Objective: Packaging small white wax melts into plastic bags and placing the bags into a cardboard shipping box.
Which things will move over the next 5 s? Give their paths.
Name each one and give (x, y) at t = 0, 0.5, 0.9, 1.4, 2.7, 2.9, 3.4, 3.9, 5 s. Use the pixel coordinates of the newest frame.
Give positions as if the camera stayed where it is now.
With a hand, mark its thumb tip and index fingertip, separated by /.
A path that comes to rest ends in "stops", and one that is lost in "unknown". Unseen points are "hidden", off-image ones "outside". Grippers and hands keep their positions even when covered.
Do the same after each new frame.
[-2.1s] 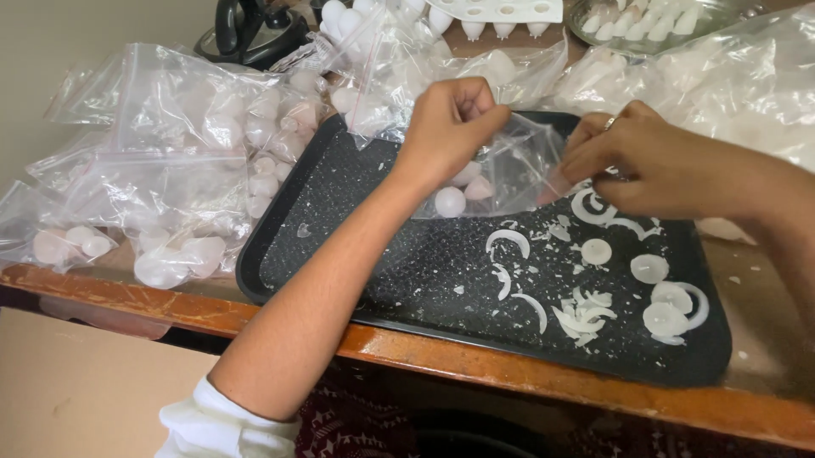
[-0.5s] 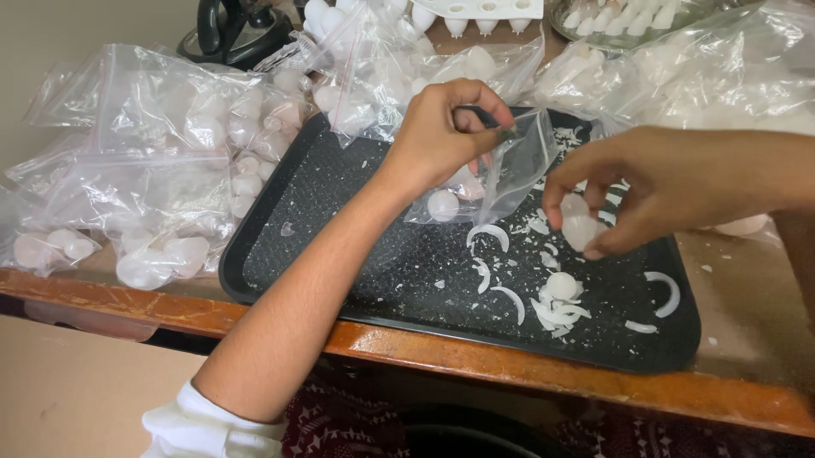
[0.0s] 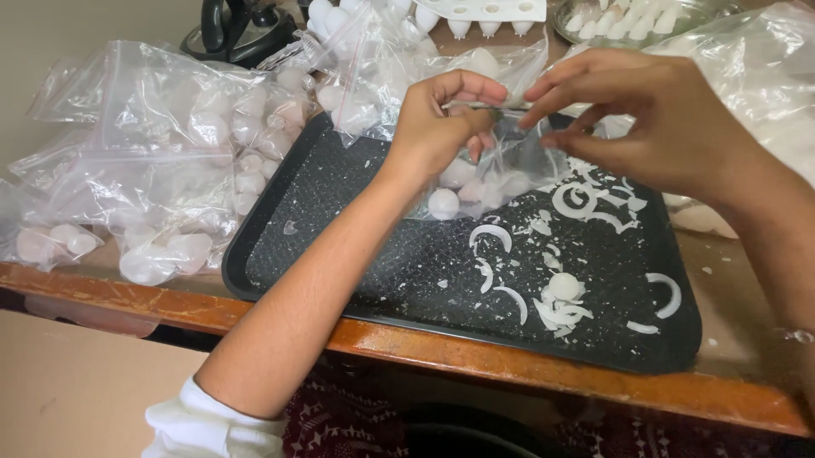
clear zip bag of wax melts: (486, 172) (473, 146) (496, 167) (485, 161) (461, 189) (463, 194) (471, 193) (463, 198) (286, 202)
small round white wax melt: (563, 286) (564, 286) (546, 126) hidden hidden hidden hidden hidden hidden
white wax scraps: (560, 254) (560, 254) (560, 254) (560, 254) (560, 254) (560, 254) (560, 254) (560, 254) (547, 271)
left hand: (493, 117)/(501, 97) (472, 83)/(479, 58) (506, 131)/(527, 96) (522, 106)/(528, 75) (433, 194)/(435, 190) (430, 194)/(427, 180) (441, 199)/(435, 194) (420, 192)/(421, 190) (232, 150)/(225, 159)
right hand: (552, 142)/(533, 119) (577, 307)/(560, 292) (550, 145)/(550, 100) (539, 175)/(542, 149) (487, 195)/(487, 184) (494, 186)/(506, 174) (492, 187)/(504, 177) (510, 193)/(514, 181) (520, 186)/(481, 180)

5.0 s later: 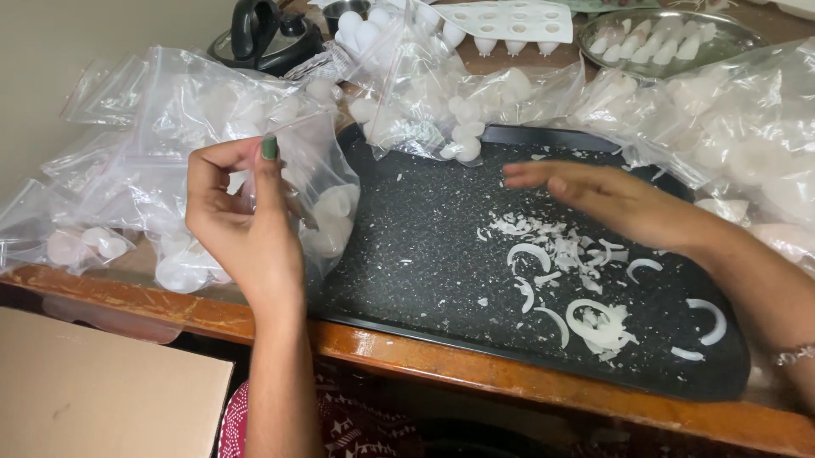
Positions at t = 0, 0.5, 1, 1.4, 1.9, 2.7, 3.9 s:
clear zip bag of wax melts: (318, 197) (322, 196) (288, 188) (271, 190) (421, 198) (424, 205) (430, 208)
white wax scraps: (576, 274) (582, 310) (571, 298) (586, 283) (621, 287) (622, 269) (622, 269)
left hand: (271, 144)/(263, 153) (265, 145)/(261, 151) (224, 139)/(219, 144) (216, 137)/(209, 145) (398, 154)/(391, 155) (396, 157)/(392, 160) (408, 166)/(402, 165)
right hand: (545, 192)/(501, 186) (538, 269)/(488, 242) (379, 236)/(365, 192) (470, 313)/(421, 299) (496, 300)/(458, 275) (746, 368)/(728, 376) (587, 182)/(640, 158)

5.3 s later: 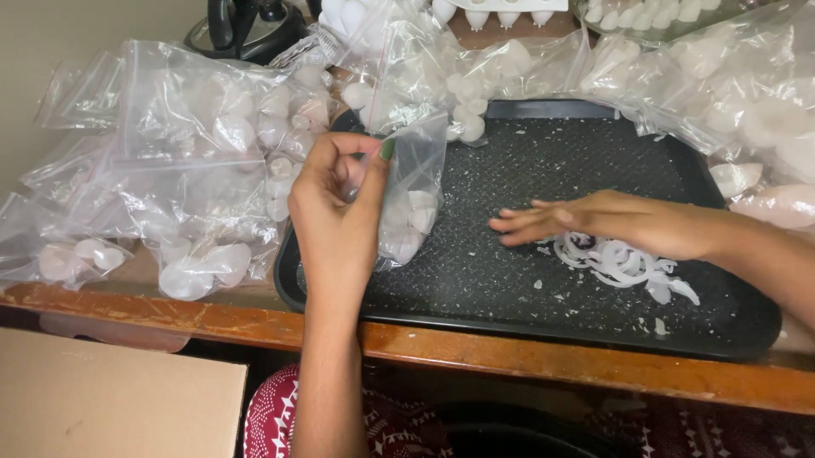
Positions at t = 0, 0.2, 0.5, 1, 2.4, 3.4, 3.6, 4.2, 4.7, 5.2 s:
clear zip bag of wax melts: (407, 197) (406, 196) (293, 230) hidden outside outside stops
white wax scraps: (614, 258) (591, 248) hidden hidden hidden hidden hidden hidden hidden hidden
left hand: (382, 155)/(378, 154) (387, 157)/(381, 158) (176, 160)/(179, 171) outside (136, 380)/(148, 382) outside outside outside outside outside
right hand: (558, 219)/(502, 222) (593, 210)/(559, 216) (508, 180)/(504, 178) unknown

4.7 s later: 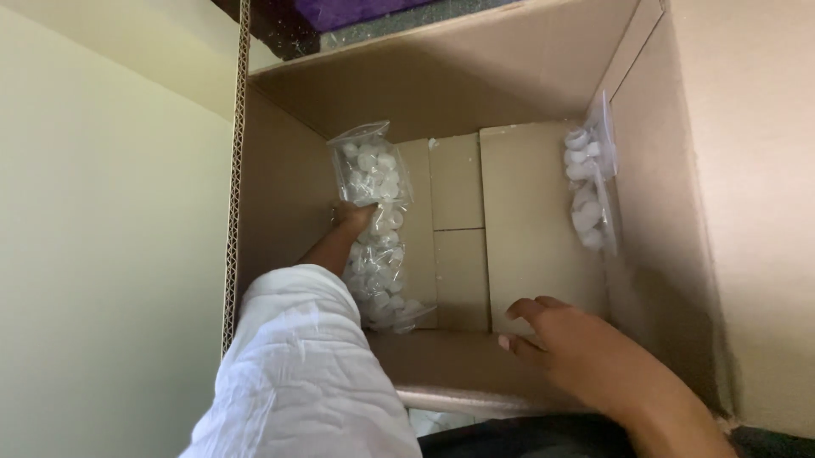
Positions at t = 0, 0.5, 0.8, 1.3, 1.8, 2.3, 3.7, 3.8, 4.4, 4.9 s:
clear zip bag of wax melts: (364, 155) (364, 155) (368, 174) (644, 319) (680, 326) (652, 286) stops
clear zip bag of wax melts: hidden hidden hidden hidden hidden (403, 206) (563, 298) (559, 298) (547, 281) (578, 203)
left hand: (374, 206)/(328, 198) (379, 188)/(345, 193) (388, 198)/(368, 191) (573, 302)/(569, 275) (614, 303)/(608, 277) (401, 210)/(391, 186) (497, 295)/(479, 289) (496, 296)/(473, 288) (500, 269)/(498, 278) (544, 175)/(546, 183)
right hand: (498, 341)/(509, 315) (509, 350)/(516, 323) (492, 356)/(503, 339) (496, 393)/(509, 368) (512, 390)/(529, 365) (549, 328)/(562, 304) (667, 273)/(646, 256) (663, 272)/(644, 256) (649, 258)/(633, 254) (629, 266)/(620, 265)

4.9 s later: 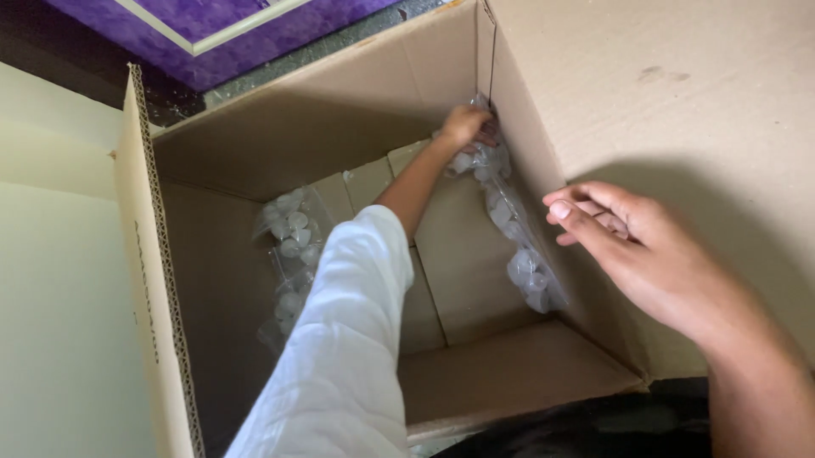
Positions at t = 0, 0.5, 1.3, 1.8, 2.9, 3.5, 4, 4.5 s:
clear zip bag of wax melts: (474, 153) (521, 130) stops
clear zip bag of wax melts: hidden (295, 223) (435, 172) (470, 190) (522, 185) stops
clear zip bag of white and pink wax melts: hidden hidden hidden hidden (329, 207) (515, 263) (552, 202) (552, 202)
clear zip bag of wax melts: hidden hidden (317, 230) (317, 230) (317, 230) (317, 230) (317, 230) (340, 151)
left hand: (482, 116)/(486, 125) (305, 212)/(286, 204) (412, 180)/(410, 181) (492, 202)/(488, 202) (330, 198)/(321, 195) (501, 241)/(495, 238) (463, 225)/(468, 210) (359, 168)/(341, 132)
right hand: (556, 213)/(552, 212) (594, 200)/(579, 190) (600, 173)/(577, 184) (573, 185)/(552, 207) (616, 205)/(590, 205) (730, 194)/(667, 216) (735, 182)/(666, 207) (726, 217)/(684, 218)

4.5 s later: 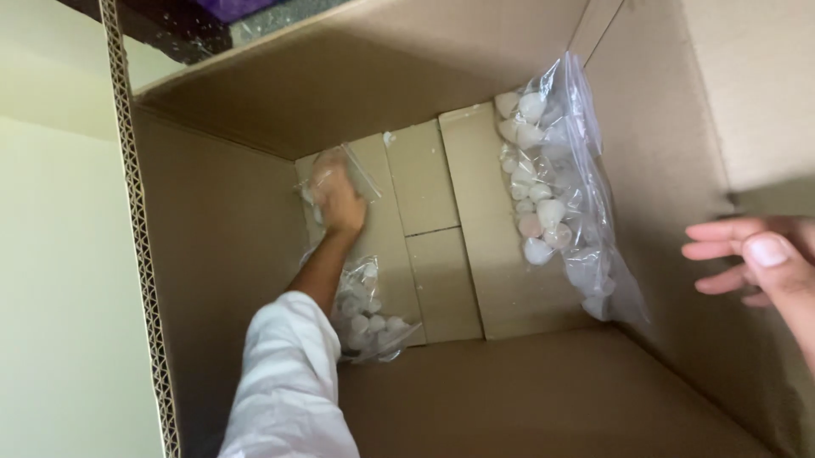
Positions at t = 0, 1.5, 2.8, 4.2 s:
clear zip bag of wax melts: (329, 188) (575, 295) (584, 289) (584, 289)
clear zip bag of wax melts: hidden (350, 295) (479, 166) (492, 132)
clear zip bag of wax melts: hidden hidden (407, 308) (357, 290)
left hand: (353, 196)/(330, 161) (594, 316)/(599, 291) (423, 139)/(423, 141) (349, 300)/(318, 278)
right hand: (758, 236)/(707, 233) (751, 233)/(676, 229) (758, 263)/(694, 253) (704, 268)/(656, 247)

